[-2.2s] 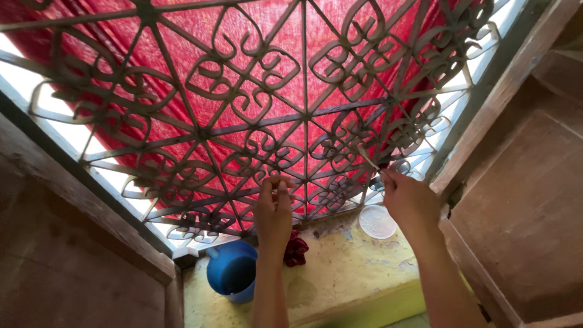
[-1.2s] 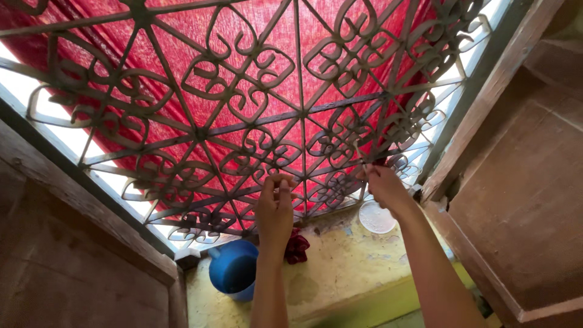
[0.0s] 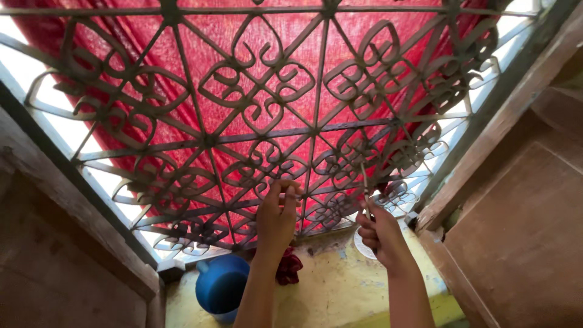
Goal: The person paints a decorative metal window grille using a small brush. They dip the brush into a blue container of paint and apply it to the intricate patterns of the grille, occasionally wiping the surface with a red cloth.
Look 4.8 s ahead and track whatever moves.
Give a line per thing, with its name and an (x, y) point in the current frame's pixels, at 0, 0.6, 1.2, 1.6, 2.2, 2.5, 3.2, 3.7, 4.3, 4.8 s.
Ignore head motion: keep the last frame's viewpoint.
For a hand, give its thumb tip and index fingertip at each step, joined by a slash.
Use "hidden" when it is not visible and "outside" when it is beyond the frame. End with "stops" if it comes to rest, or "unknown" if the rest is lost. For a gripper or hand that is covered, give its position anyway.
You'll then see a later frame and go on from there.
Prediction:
small black and white brush: (366, 193) (367, 183) (376, 177) (369, 180) (368, 195) (371, 181) (358, 187) (359, 181) (365, 179) (354, 178)
left hand: (293, 187)/(298, 187) (298, 187)/(305, 188) (303, 192)/(307, 192) (303, 205)/(306, 203) (304, 205)/(307, 203) (300, 202)/(303, 199) (273, 190)/(277, 185) (254, 198)/(257, 193) (264, 199)/(269, 198) (261, 201)/(264, 201)
right hand: (370, 200)/(365, 210) (369, 188)/(369, 189) (383, 179)/(387, 191) (376, 186)/(369, 189) (374, 205)/(372, 199) (378, 190)/(375, 187) (367, 199)/(360, 185) (370, 192)/(362, 179) (376, 191)/(368, 175) (361, 186)/(355, 173)

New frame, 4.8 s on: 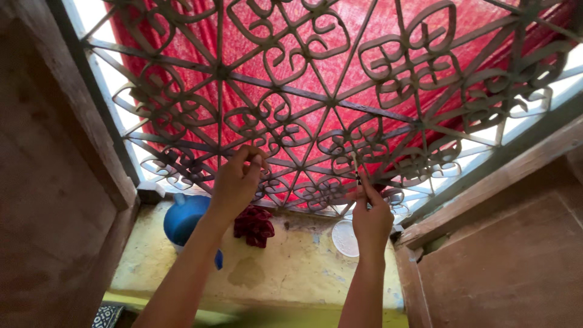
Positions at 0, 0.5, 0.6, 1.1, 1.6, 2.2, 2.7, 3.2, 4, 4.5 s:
small black and white brush: (358, 178) (359, 178) (358, 177) (358, 179) (355, 175) (369, 172) (363, 183) (366, 185) (365, 190) (356, 195)
left hand: (257, 158)/(260, 160) (261, 158)/(264, 159) (261, 158)/(265, 159) (260, 158)/(263, 159) (259, 150)/(264, 155) (276, 126)/(278, 126) (271, 141)/(274, 144) (271, 141)/(276, 142) (277, 167)/(282, 167) (265, 180)/(270, 182)
right hand: (361, 189)/(361, 174) (361, 189)/(362, 175) (361, 188)/(363, 172) (359, 188)/(361, 175) (355, 186)/(356, 170) (367, 178)/(365, 171) (361, 189)/(363, 180) (366, 196)/(368, 185) (365, 203)/(368, 187) (358, 209)/(359, 192)

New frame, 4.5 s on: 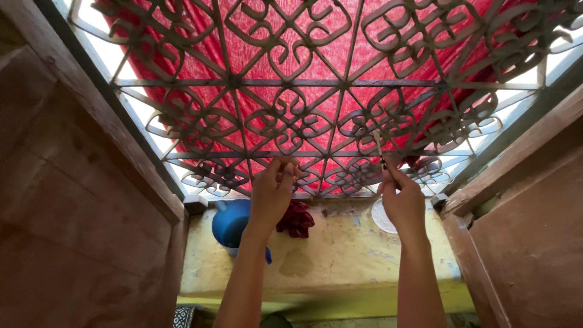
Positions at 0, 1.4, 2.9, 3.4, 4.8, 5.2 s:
small black and white brush: (383, 161) (365, 176) (381, 170) (403, 173) (387, 201) (359, 238)
left hand: (291, 164)/(296, 166) (278, 189)/(285, 187) (298, 183)/(304, 182) (293, 189)/(299, 188) (287, 190)/(290, 191) (309, 221)/(304, 218)
right hand: (387, 174)/(385, 159) (374, 182)/(377, 172) (387, 180)/(388, 176) (409, 185)/(406, 181) (392, 205)/(383, 203) (354, 240)/(355, 232)

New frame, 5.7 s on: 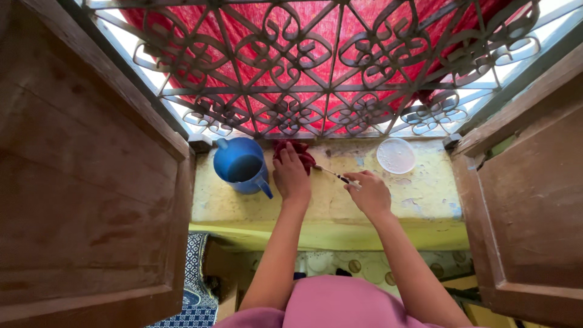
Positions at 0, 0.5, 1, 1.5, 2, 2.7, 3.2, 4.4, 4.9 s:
small black and white brush: (342, 178) (343, 176) (351, 170) (355, 174) (359, 179) stops
dark red cloth: (296, 157) (295, 169) (314, 166) (352, 162) (407, 111) (408, 60) (419, 62) (386, 90) (410, 95)
left hand: (303, 167)/(289, 145) (297, 166)/(297, 158) (314, 173)/(312, 156) (334, 154)/(338, 142) (331, 137)/(329, 128) (309, 122)/(313, 116) (319, 101)/(325, 94) (315, 91)/(319, 86) (342, 84)/(343, 81)
right hand: (347, 186)/(346, 175) (353, 184)/(350, 177) (356, 167)/(354, 161) (357, 152)/(343, 147) (383, 112)/(409, 90) (386, 88)/(392, 52) (397, 93)/(407, 52) (389, 112)/(406, 71) (402, 119)/(414, 83)

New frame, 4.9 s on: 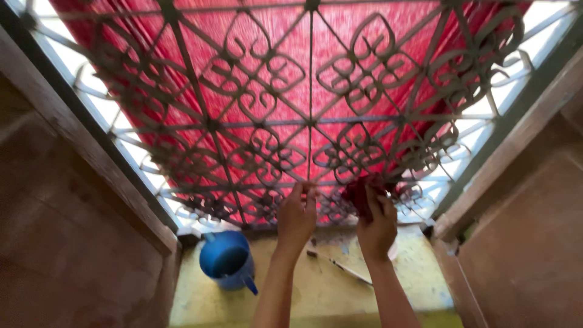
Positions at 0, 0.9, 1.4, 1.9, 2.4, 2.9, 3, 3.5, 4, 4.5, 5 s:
small black and white brush: (341, 266) (341, 266) (341, 266) (351, 272) (361, 251) (346, 237) (332, 233) (202, 258) (163, 288) (171, 284) (161, 287)
dark red cloth: (363, 196) (315, 244) (308, 251) stops
left hand: (311, 190)/(312, 187) (282, 231)/(281, 230) (275, 244)/(274, 242) (276, 245)/(275, 242) (247, 266)/(247, 262) (225, 248)/(228, 244) (216, 248)/(219, 244) (185, 264)/(179, 261) (185, 268)/(178, 266) (194, 260)/(184, 258) (192, 259)/(186, 259)
right hand: (366, 213)/(368, 185) (325, 253)/(324, 229) (345, 251)/(346, 245) (360, 269)/(359, 265) (366, 237)/(365, 236) (355, 223)/(360, 218) (350, 216)/(354, 211) (277, 219)/(272, 225) (209, 252)/(220, 246) (215, 253)/(224, 249) (215, 257)/(221, 253)

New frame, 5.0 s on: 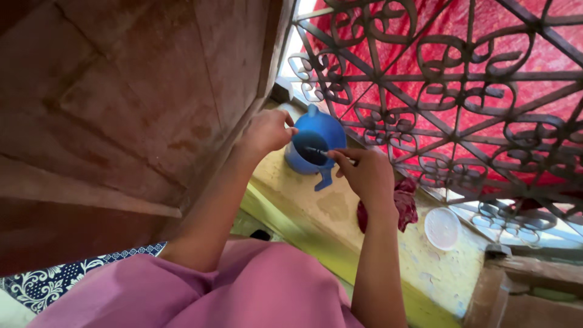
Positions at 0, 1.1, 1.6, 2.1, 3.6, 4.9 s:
small black and white brush: (326, 153) (328, 149) (321, 152) (323, 157) (345, 180) outside
left hand: (297, 131)/(290, 125) (296, 130)/(292, 120) (298, 120)/(305, 117) (292, 126)/(296, 122) (299, 134)/(299, 129) (475, 173)/(474, 169)
right hand: (331, 153)/(334, 152) (332, 146)/(333, 150) (326, 150)/(327, 153) (321, 161)/(328, 156) (359, 191)/(356, 177) outside/(582, 285)

